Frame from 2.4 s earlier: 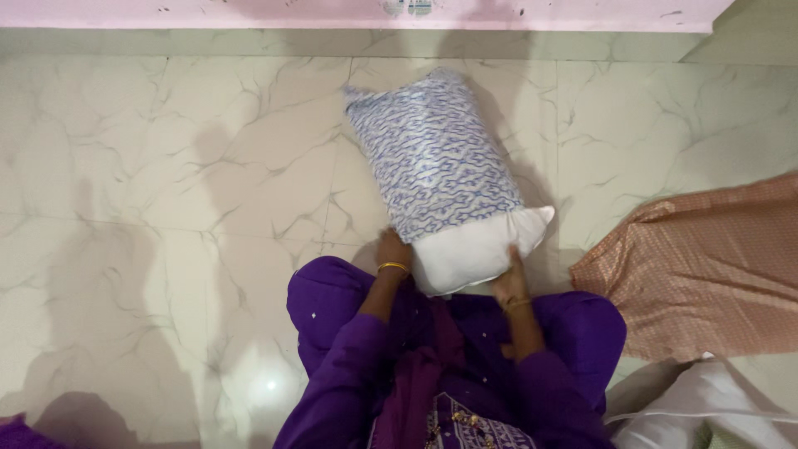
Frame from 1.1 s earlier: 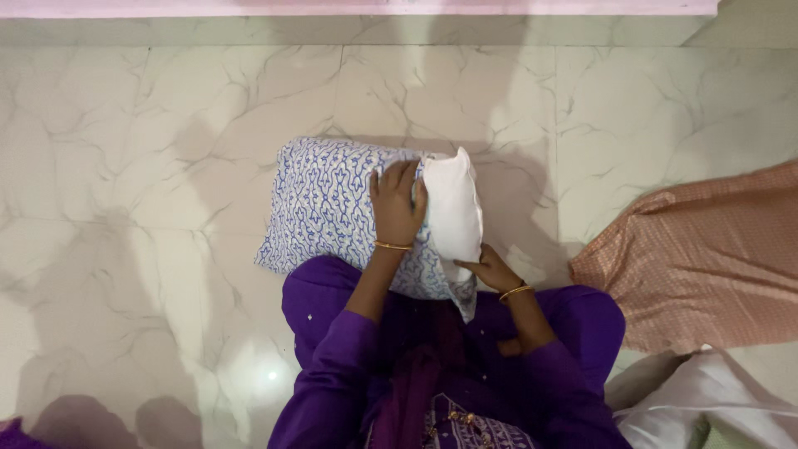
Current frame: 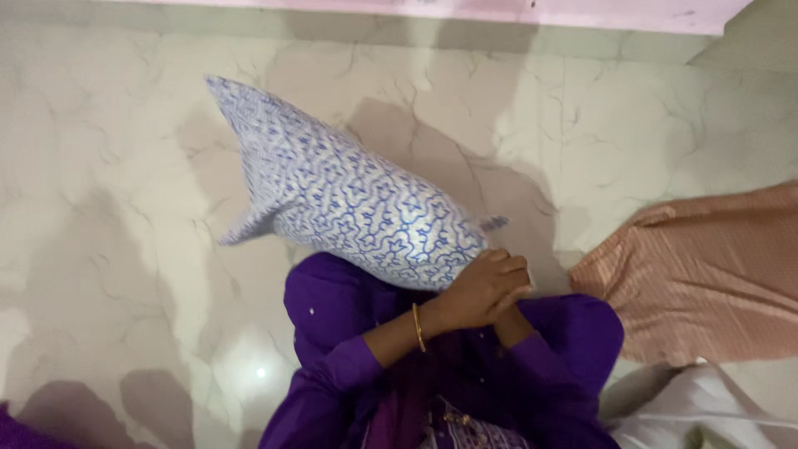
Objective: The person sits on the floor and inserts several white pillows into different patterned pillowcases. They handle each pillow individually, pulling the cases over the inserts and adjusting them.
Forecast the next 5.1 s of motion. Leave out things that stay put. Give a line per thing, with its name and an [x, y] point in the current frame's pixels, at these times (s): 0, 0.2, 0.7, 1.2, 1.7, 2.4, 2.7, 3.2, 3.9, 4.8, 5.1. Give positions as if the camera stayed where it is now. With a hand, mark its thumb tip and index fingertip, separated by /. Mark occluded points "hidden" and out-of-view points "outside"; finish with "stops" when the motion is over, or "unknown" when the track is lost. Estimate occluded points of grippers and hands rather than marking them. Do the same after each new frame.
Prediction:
blue patterned pillowcase: [355, 200] [409, 201] [462, 189] [452, 180] [442, 211] [413, 208] [381, 176] [381, 163] [363, 173] [365, 178] [362, 167]
white pillow: hidden hidden [490, 288] [526, 253] [568, 212] [528, 180] [488, 124] [496, 166] [470, 204] hidden hidden
left hand: [523, 295]/[524, 287] [519, 292]/[521, 280] [450, 294]/[439, 291] [465, 337]/[465, 333] [465, 336]/[463, 332] [490, 371]/[481, 361] [463, 291]/[457, 293] [489, 214]/[486, 196] [453, 209]/[464, 195] [434, 234]/[459, 215] [433, 249]/[450, 233]
right hand: [488, 251]/[477, 253] [516, 246]/[503, 241] [508, 268]/[483, 258] [471, 256]/[453, 249] [505, 250]/[492, 239] [432, 233]/[441, 205] [449, 197]/[459, 170] [436, 249]/[441, 234] [456, 223]/[489, 211] [519, 205]/[510, 205] [548, 225]/[541, 223]

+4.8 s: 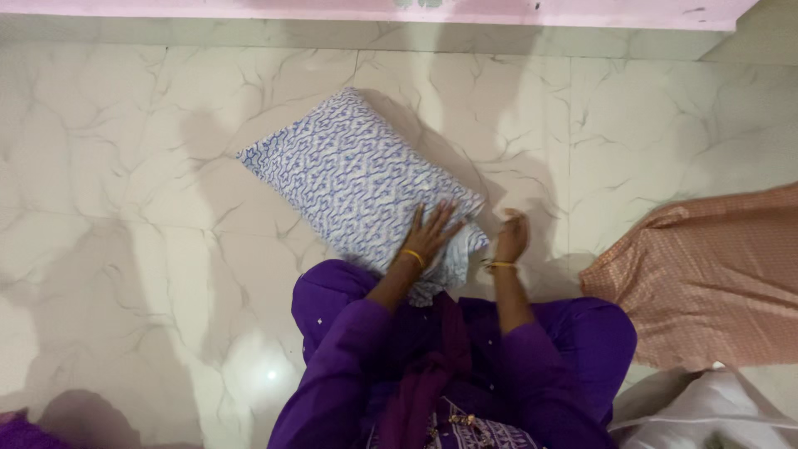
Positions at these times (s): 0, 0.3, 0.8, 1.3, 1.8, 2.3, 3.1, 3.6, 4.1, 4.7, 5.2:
blue patterned pillowcase: [364, 185] [361, 173] [278, 149] [274, 155] stops
peach patterned pillowcase: [708, 279] [708, 279] [708, 279] [747, 286] [756, 278] [630, 233] [471, 205] [508, 178] [514, 196] [528, 190] [495, 208]
left hand: [433, 239]/[458, 220] [432, 255]/[450, 239] [403, 236]/[383, 207] [453, 274]/[457, 253] [464, 327]/[463, 307] [457, 276]/[458, 269] [411, 240]/[410, 243] [456, 274]/[446, 245] [486, 263]/[493, 255] [513, 254]/[515, 251] [539, 322]/[544, 327]
right hand: [517, 210]/[508, 210] [546, 230]/[539, 227] [625, 261]/[631, 257] [628, 307]/[635, 301] [661, 277]/[665, 266] [502, 203]/[498, 194] [448, 281]/[447, 283] [574, 222]/[568, 225] [571, 298]/[568, 303] unknown

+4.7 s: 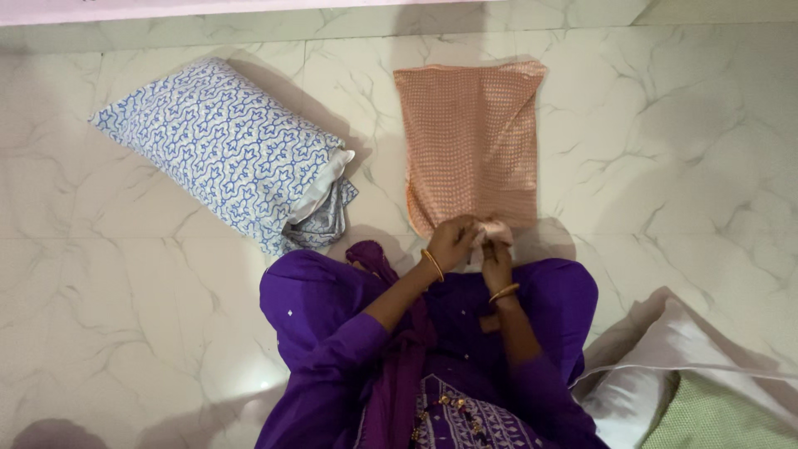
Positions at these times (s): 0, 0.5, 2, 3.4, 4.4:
peach patterned pillowcase: [474, 150] [451, 183] [490, 203] [242, 177] [381, 228]
dark floral cushion: hidden hidden [543, 235] [522, 205] [523, 123]
left hand: [477, 225]/[478, 223] [506, 287]/[512, 291] [350, 172]/[357, 173] [46, 148]/[83, 163] [471, 243]/[475, 232]

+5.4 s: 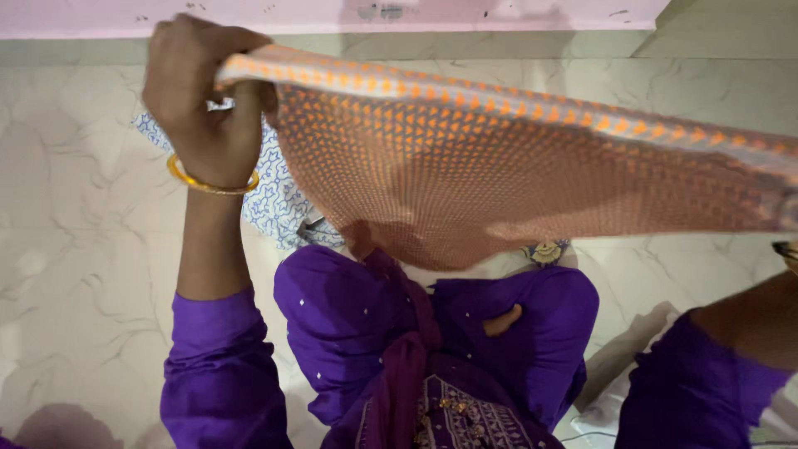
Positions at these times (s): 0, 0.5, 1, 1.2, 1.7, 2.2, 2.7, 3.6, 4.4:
peach patterned pillowcase: [474, 162] [503, 157] [505, 156] [499, 192] [479, 211] [476, 202] [481, 204] [519, 210] [541, 187]
left hand: [253, 69]/[257, 41] [397, 11]/[406, 10] [403, 66]/[406, 45] [398, 181]/[400, 163] [405, 221]/[393, 206] [420, 150]/[392, 146] [432, 130]/[417, 127] [426, 232]/[421, 228] [445, 128]/[441, 137]
right hand: [699, 112]/[695, 99] [727, 37]/[714, 25] [717, 103]/[708, 98] [603, 226]/[600, 219] [555, 241]/[572, 222] [546, 176]/[572, 166] [565, 197]/[561, 193] [604, 290]/[605, 280] [659, 206]/[658, 196]

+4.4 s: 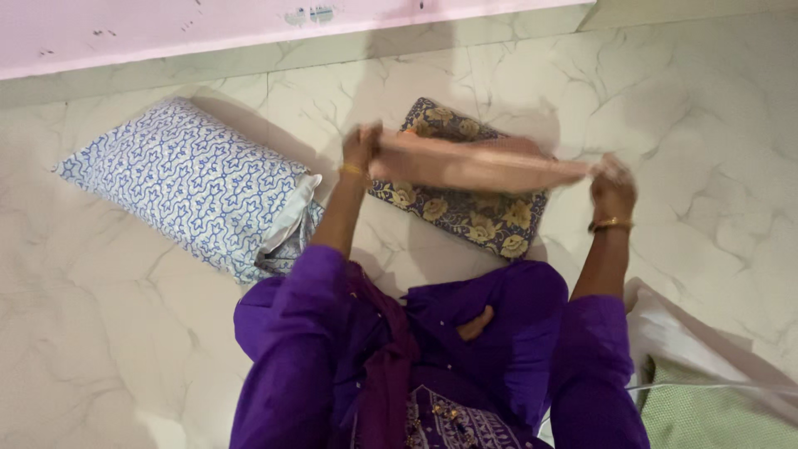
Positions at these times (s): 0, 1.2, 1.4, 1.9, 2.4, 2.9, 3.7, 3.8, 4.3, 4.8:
peach patterned pillowcase: [480, 165] [429, 175] [419, 172] [414, 175] [380, 204] [412, 143] [452, 157] [465, 150] [537, 118] [499, 130]
dark floral cushion: [471, 200] [471, 200] [471, 200] [471, 200] [471, 200] [471, 200] [459, 158] [468, 152] [534, 107] [500, 150]
white pillow: [680, 343] [680, 343] [680, 343] [680, 343] [680, 343] [680, 343] [680, 343] [680, 343] [680, 343] [683, 360]
left hand: [375, 120]/[374, 130] [390, 226]/[388, 211] [383, 221]/[388, 215] [389, 216]/[387, 222] [339, 216]/[330, 201] [430, 209]/[412, 192] [355, 254]/[349, 239] [362, 256]/[356, 240] [375, 260]/[370, 241] [386, 271]/[383, 250]
right hand: [593, 166]/[591, 157] [460, 185]/[461, 172] [388, 217]/[388, 205] [450, 224]/[469, 214] [456, 204]/[447, 198] [480, 119]/[473, 112] [406, 205]/[394, 199] [414, 193]/[403, 184] [518, 164]/[510, 143] [590, 324]/[651, 293]

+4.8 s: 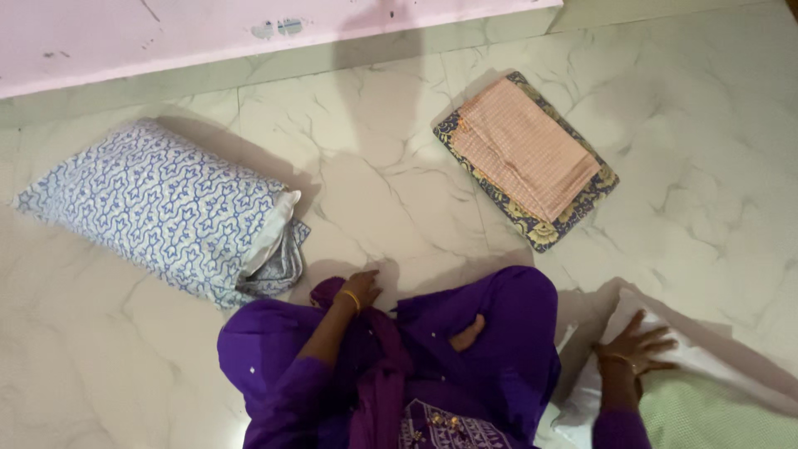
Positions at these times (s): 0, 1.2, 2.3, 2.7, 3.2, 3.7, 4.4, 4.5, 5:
white pillow: [686, 368] [394, 224] [274, 239] stops
green checked pillowcase: [717, 415] [391, 218] [334, 207] [336, 251] [351, 248] [445, 223] [468, 216] [409, 197] [335, 177]
left hand: [383, 288]/[379, 266] [369, 256]/[361, 246] [340, 246]/[337, 231] [258, 232]/[250, 203] [182, 238]/[186, 216] [102, 256]/[138, 262] [261, 213]/[254, 193] [187, 202]/[166, 181] [323, 312]/[315, 286]
right hand: [592, 336]/[652, 304] [368, 323]/[345, 323] [386, 248]/[378, 245] [445, 216]/[433, 226] [506, 186]/[503, 183] [616, 191]/[599, 179] [666, 215]/[646, 180] [599, 145]/[583, 122] [469, 43]/[455, 38]

